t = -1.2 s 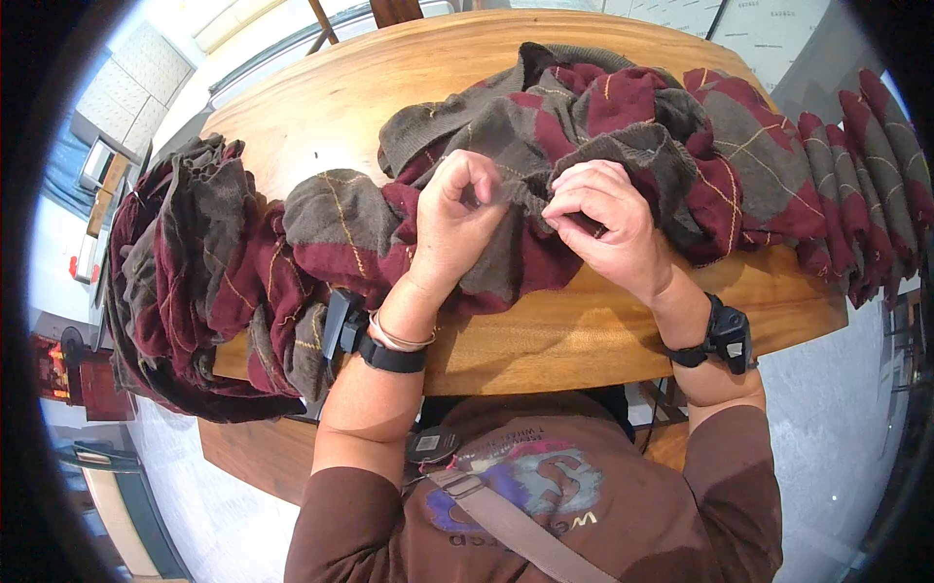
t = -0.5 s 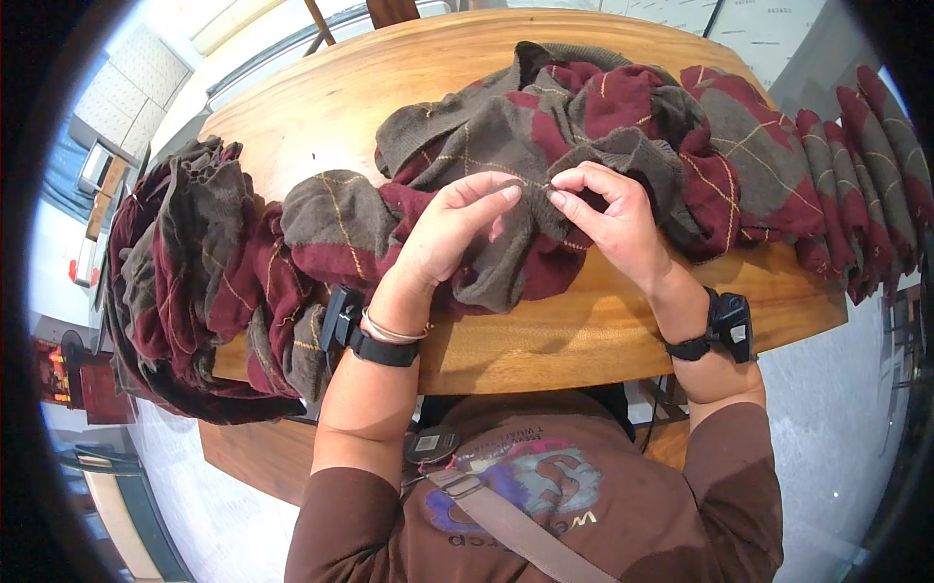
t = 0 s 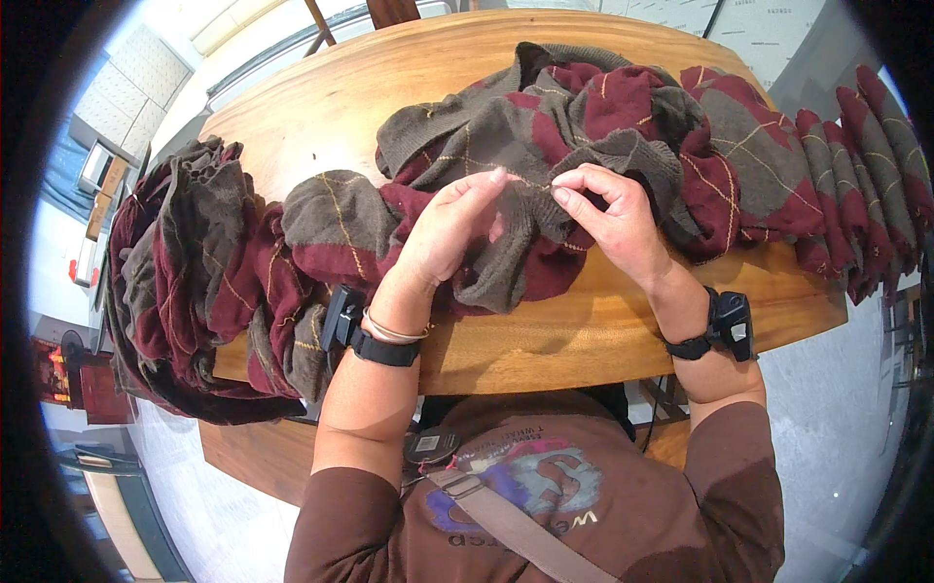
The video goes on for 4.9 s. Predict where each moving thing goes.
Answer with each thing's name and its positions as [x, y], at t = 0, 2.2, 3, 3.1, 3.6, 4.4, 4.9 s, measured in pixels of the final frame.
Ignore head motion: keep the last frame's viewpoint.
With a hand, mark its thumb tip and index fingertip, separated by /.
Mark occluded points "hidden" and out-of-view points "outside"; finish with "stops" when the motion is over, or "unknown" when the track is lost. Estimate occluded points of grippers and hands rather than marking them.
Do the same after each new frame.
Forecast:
left hand: [496, 178]/[517, 188] [508, 194]/[514, 190] [531, 213]/[532, 183] [531, 214]/[531, 185] [526, 208]/[527, 201] [525, 219]/[524, 205] [527, 225]/[525, 209]

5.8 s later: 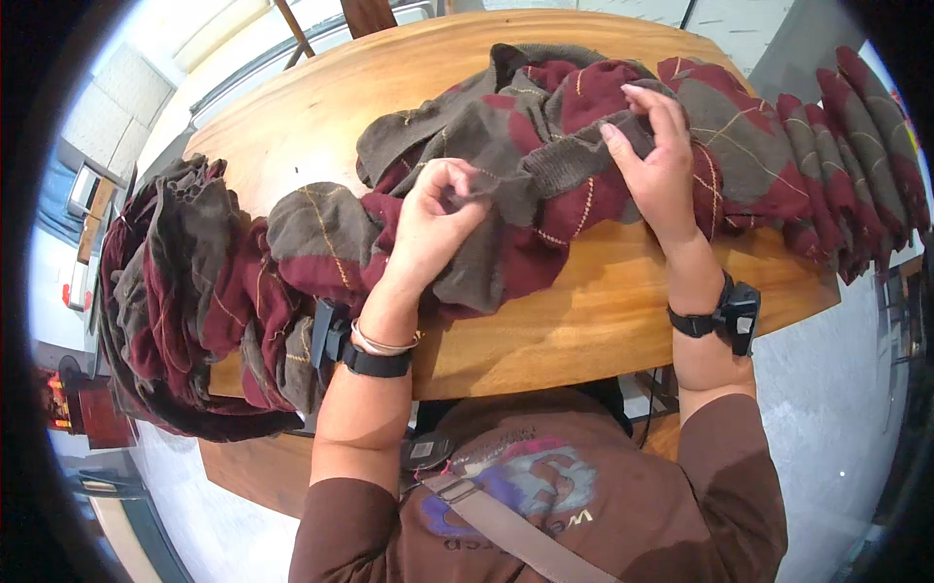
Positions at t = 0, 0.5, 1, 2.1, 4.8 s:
grey and maroon argyle sweater: [522, 175] [524, 172] [510, 174] [517, 165] [474, 119]
left hand: [481, 208]/[459, 199] [412, 175]/[399, 149] [416, 259]/[405, 241] [504, 238]/[469, 188] [103, 145]/[139, 95]
right hand: [608, 131]/[624, 101] [576, 149]/[569, 146] [620, 166]/[605, 144] [550, 183]/[523, 161] unknown

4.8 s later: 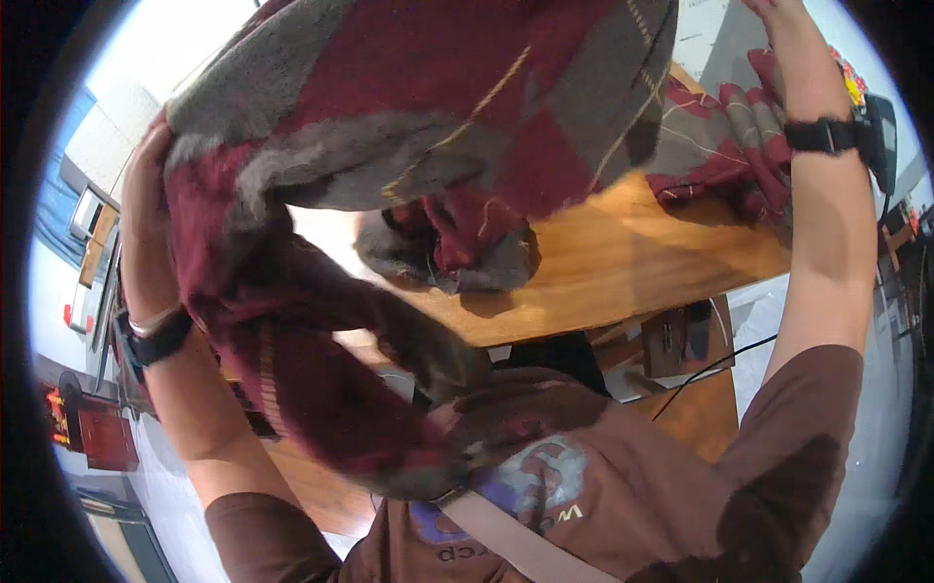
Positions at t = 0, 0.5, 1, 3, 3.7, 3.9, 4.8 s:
grey and maroon argyle sweater: [416, 124] [450, 248] [414, 13] [465, 250] [471, 252] [472, 260] [474, 270]
left hand: [155, 145]/[181, 114] [225, 255]/[249, 243] unknown
right hand: outside [640, 66]/[611, 46] outside [445, 149]/[436, 144] [503, 170]/[507, 170] [499, 154]/[502, 153] [410, 100]/[414, 104]

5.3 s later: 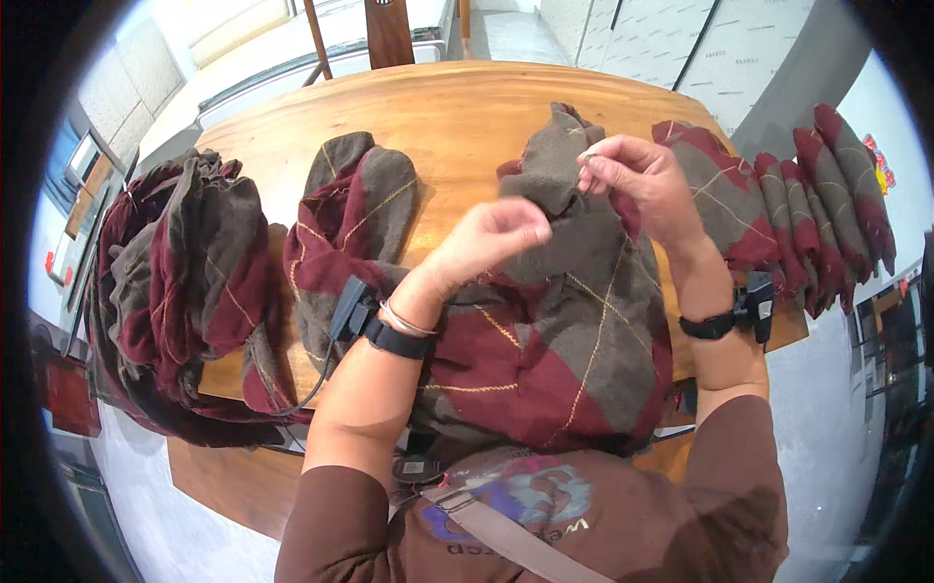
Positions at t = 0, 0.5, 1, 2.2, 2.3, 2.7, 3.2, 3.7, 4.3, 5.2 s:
left hand: [541, 240]/[540, 235] [532, 225]/[532, 215] [530, 223]/[536, 213] [513, 200]/[519, 207] [524, 216]/[523, 213] [495, 214]/[495, 208] [505, 221]/[510, 201] [527, 218]/[526, 207] [520, 206]/[526, 210] [493, 207]/[493, 198]
right hand: [591, 163]/[578, 165] [607, 171]/[592, 166] [615, 164]/[603, 157] [566, 222]/[562, 210] [560, 224]/[556, 213] [579, 210]/[580, 201] [578, 217]/[579, 210] [567, 226]/[568, 219] [563, 228]/[563, 221] [710, 398]/[710, 394]

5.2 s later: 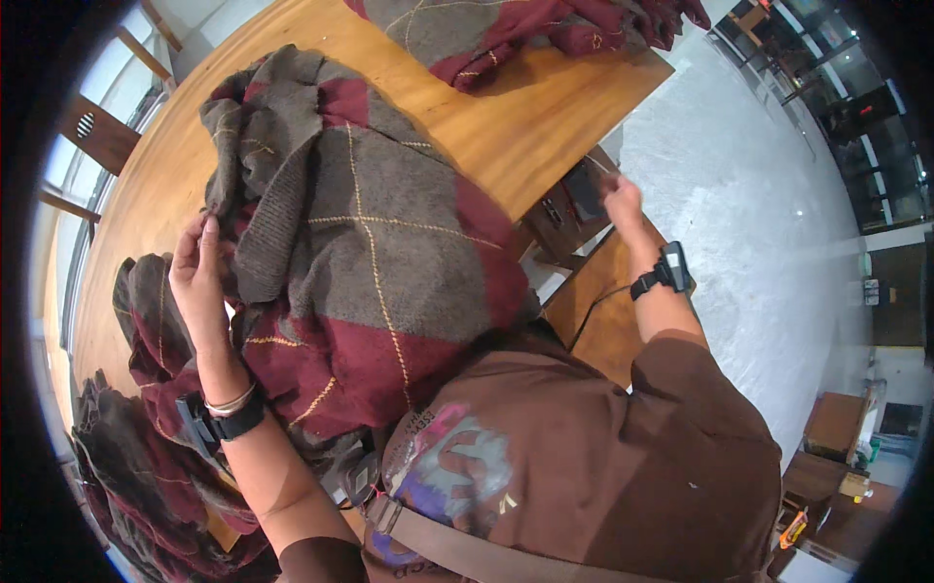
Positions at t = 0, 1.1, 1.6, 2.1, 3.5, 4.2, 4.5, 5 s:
grey and maroon argyle sweater: [358, 270] [316, 289] [315, 288] [307, 294] [293, 305] stops
left hand: [208, 231]/[208, 220] [167, 236]/[178, 228] [171, 227]/[183, 222] [178, 228]/[190, 220] [187, 226]/[202, 218] stops
right hand: [605, 189]/[603, 184] [574, 207]/[580, 203] [590, 274]/[595, 291] [238, 212]/[238, 205] [231, 206]/[230, 201] [231, 204]/[230, 200] [231, 207]/[231, 204] [235, 213]/[234, 210]

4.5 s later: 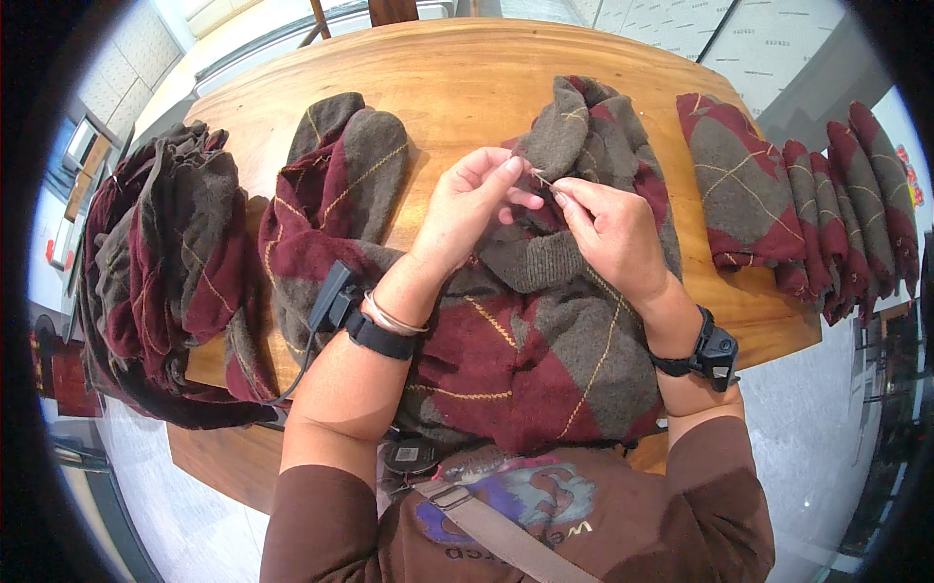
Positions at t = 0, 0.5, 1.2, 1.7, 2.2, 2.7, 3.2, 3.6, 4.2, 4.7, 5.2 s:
left hand: [510, 163]/[525, 172] [507, 162]/[522, 170] [535, 191]/[542, 193] [512, 167]/[522, 172] [511, 169]/[513, 167] [516, 179]/[517, 169] [518, 194]/[519, 177] [514, 191]/[516, 178] [513, 192]/[511, 181] [512, 178]/[517, 178] [511, 171]/[515, 177]
right hand: [564, 200]/[560, 195] [560, 206]/[556, 201] [552, 206]/[551, 187] [558, 203]/[550, 191] [560, 206]/[545, 200] [564, 204]/[535, 189] [555, 204]/[535, 199] [552, 209]/[533, 207] [559, 203]/[539, 203] [558, 198]/[540, 195] [550, 198]/[540, 184]

